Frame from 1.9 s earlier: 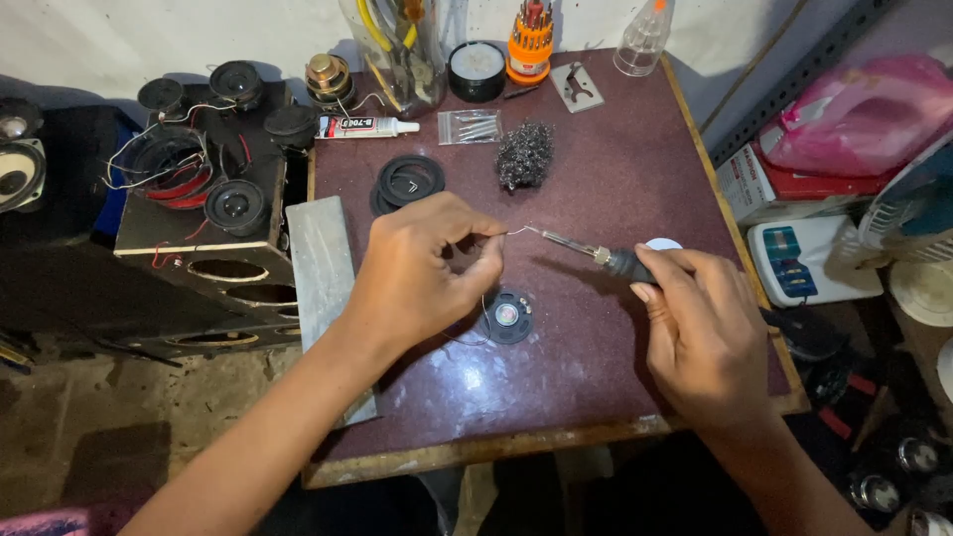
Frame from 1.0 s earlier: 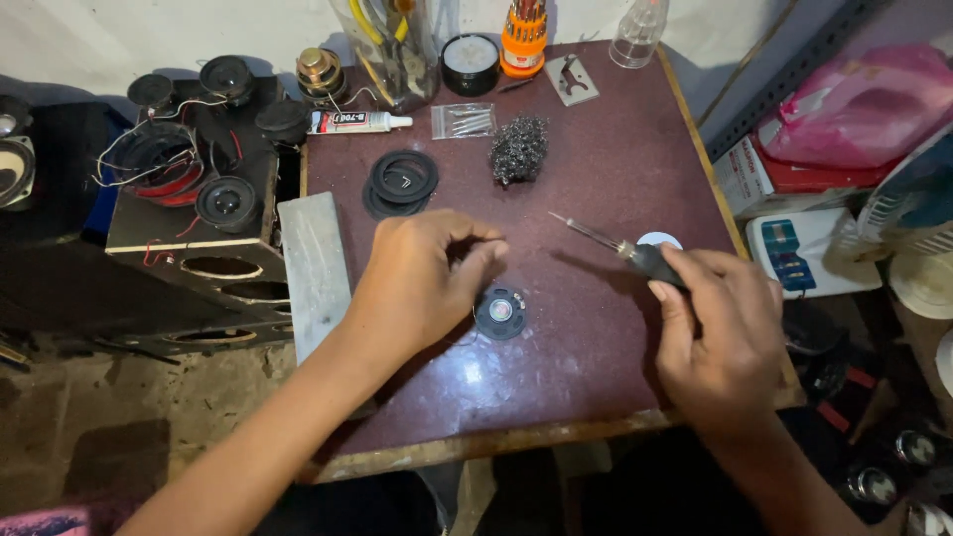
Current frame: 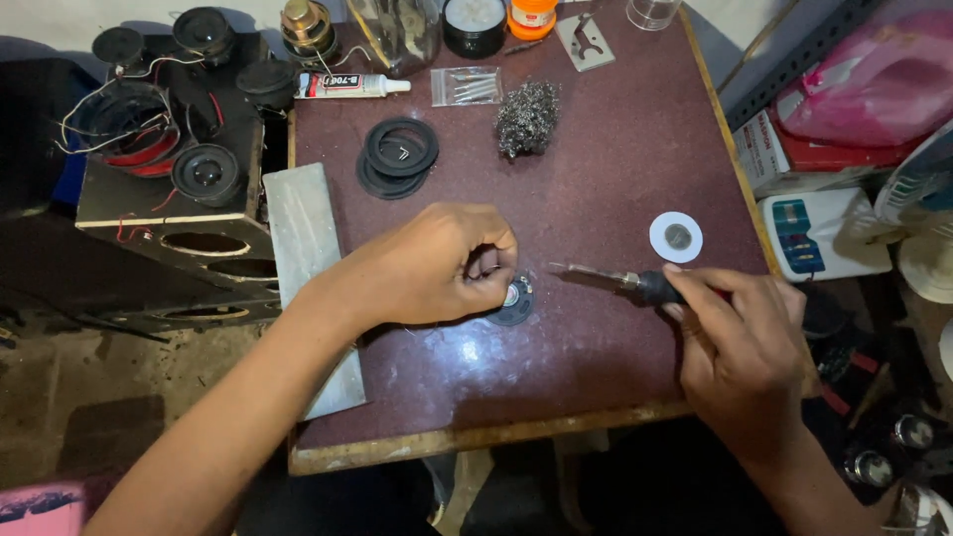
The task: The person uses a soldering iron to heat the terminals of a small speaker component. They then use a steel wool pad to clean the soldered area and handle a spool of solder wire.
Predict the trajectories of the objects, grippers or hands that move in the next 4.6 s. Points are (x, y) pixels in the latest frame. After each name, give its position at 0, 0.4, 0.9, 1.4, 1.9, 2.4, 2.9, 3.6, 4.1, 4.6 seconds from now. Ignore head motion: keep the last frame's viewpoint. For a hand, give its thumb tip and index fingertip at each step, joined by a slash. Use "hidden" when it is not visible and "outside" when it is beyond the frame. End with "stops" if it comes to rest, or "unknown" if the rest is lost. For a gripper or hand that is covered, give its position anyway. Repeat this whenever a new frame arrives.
soldering iron: (652, 287) (693, 267) (627, 207) (634, 193) (670, 274) (641, 282) (638, 283) stops
left hand: (495, 283)/(489, 284) (521, 266)/(520, 254) (548, 209)/(540, 222) (535, 225)/(545, 207) (508, 251)/(519, 260) (505, 256)/(519, 268) stops
right hand: (676, 295)/(669, 269) (711, 286)/(716, 257) (639, 239)/(642, 197) (645, 227)/(638, 195) (693, 285)/(680, 256) (665, 285)/(649, 264) (664, 285)/(645, 265) (658, 286)/(641, 264) stops

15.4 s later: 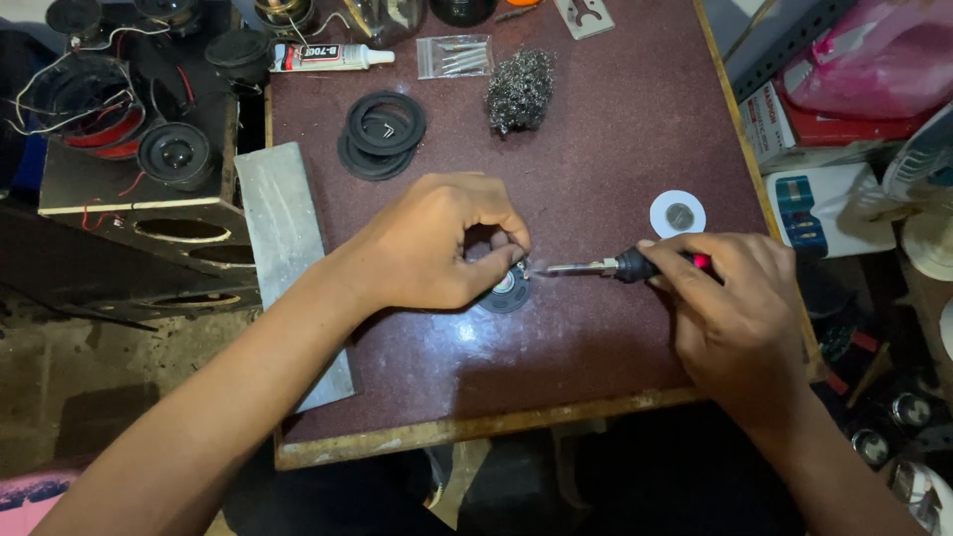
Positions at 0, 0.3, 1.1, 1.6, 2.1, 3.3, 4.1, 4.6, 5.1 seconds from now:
soldering iron: (634, 265) (639, 263) (663, 253) (667, 252) (672, 248) (694, 232) (649, 275) stops
small round black speaker: (503, 284) (503, 284) (501, 284) (503, 292) (516, 305) (561, 363) (552, 355) (546, 343) (542, 335)
solder wire on blue spool: (523, 261) (444, 269) stops
left hand: (506, 254)/(528, 256) (484, 196)/(497, 201) (520, 324)/(485, 272) (516, 328)/(503, 262) (529, 326)/(508, 238) (590, 371)/(483, 310) (575, 363)/(487, 321) (568, 357)/(483, 304) (560, 352)/(482, 298)
right hand: (665, 268)/(644, 246) (668, 264)/(648, 244) (697, 265)/(676, 235) (688, 260)/(682, 237) (698, 267)/(687, 229) (684, 279)/(650, 271) (612, 327)/(616, 288) (593, 327)/(606, 284) (598, 309)/(604, 290)

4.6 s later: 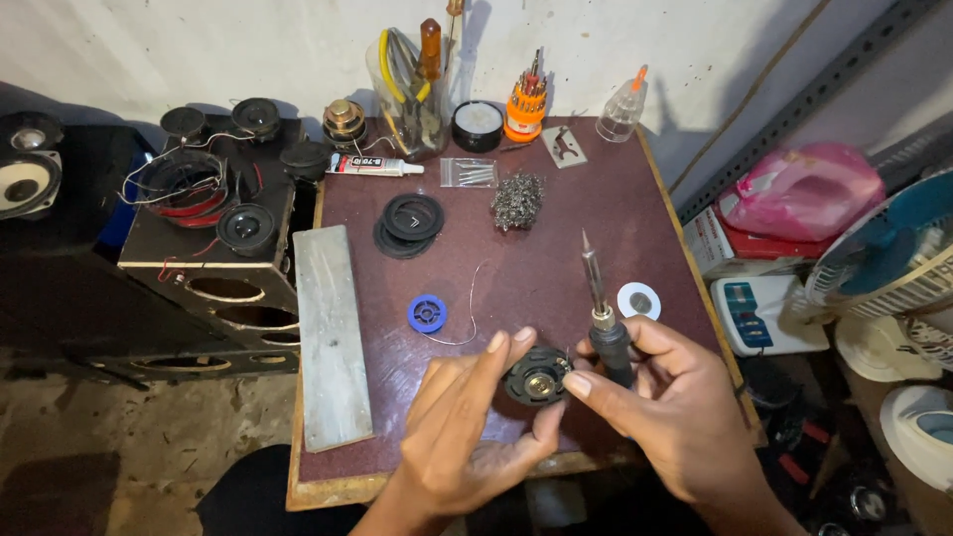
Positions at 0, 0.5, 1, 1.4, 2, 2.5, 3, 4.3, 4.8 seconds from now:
soldering iron: (610, 341) (611, 337) (623, 330) (611, 337) (612, 336) (616, 340) (621, 305) (614, 228) (633, 217)
small round black speaker: (539, 380) (538, 374) (536, 374) (538, 374) (538, 373) (540, 371) (537, 366) (512, 361) (512, 361)
left hand: (555, 390)/(500, 340) (549, 387)/(499, 335) (553, 391)/(486, 329) (555, 388)/(487, 329) (556, 390)/(487, 332) (558, 393)/(488, 329) (551, 390)/(510, 321) (478, 279)/(468, 272) (502, 238)/(521, 167)
right hand: (572, 380)/(582, 347) (576, 364)/(581, 350) (588, 356)/(590, 338) (578, 364)/(579, 342) (584, 363)/(580, 342) (585, 367)/(586, 344) (617, 341)/(611, 321) (627, 244)/(625, 218) (657, 231)/(644, 212)

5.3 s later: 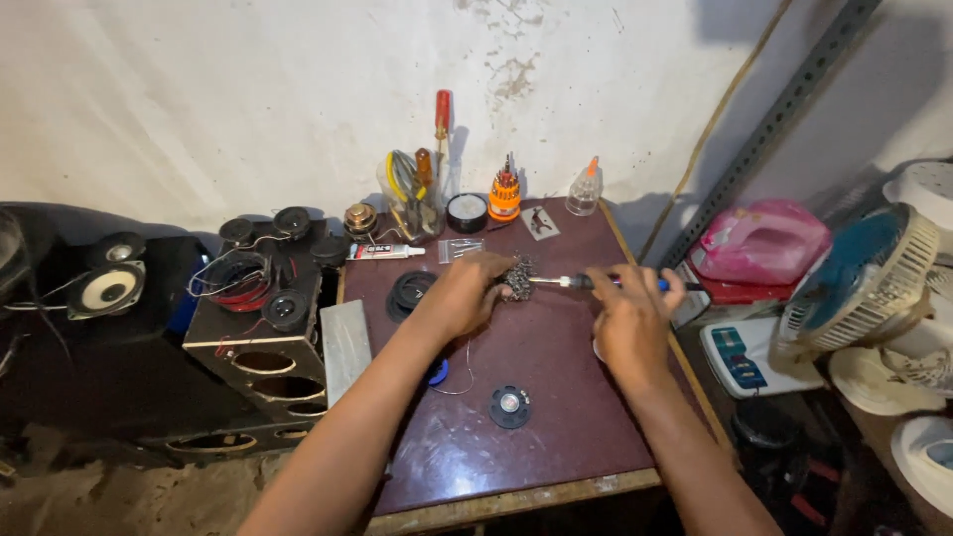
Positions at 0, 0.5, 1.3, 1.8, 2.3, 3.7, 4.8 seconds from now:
soldering iron: (585, 281) (589, 282) (593, 284) (611, 279) (592, 283) (577, 232) (574, 242)
left hand: (510, 287)/(516, 265) (512, 291)/(518, 272) (508, 295)/(521, 276) (506, 294)/(519, 277) (508, 295)/(523, 279) (475, 250)/(485, 236) (527, 434)/(496, 381)
right hand: (607, 303)/(589, 277) (614, 311)/(594, 281) (618, 317)/(598, 280) (635, 313)/(614, 274) (621, 313)/(600, 282) (577, 248)/(582, 236) (509, 282)/(518, 253)

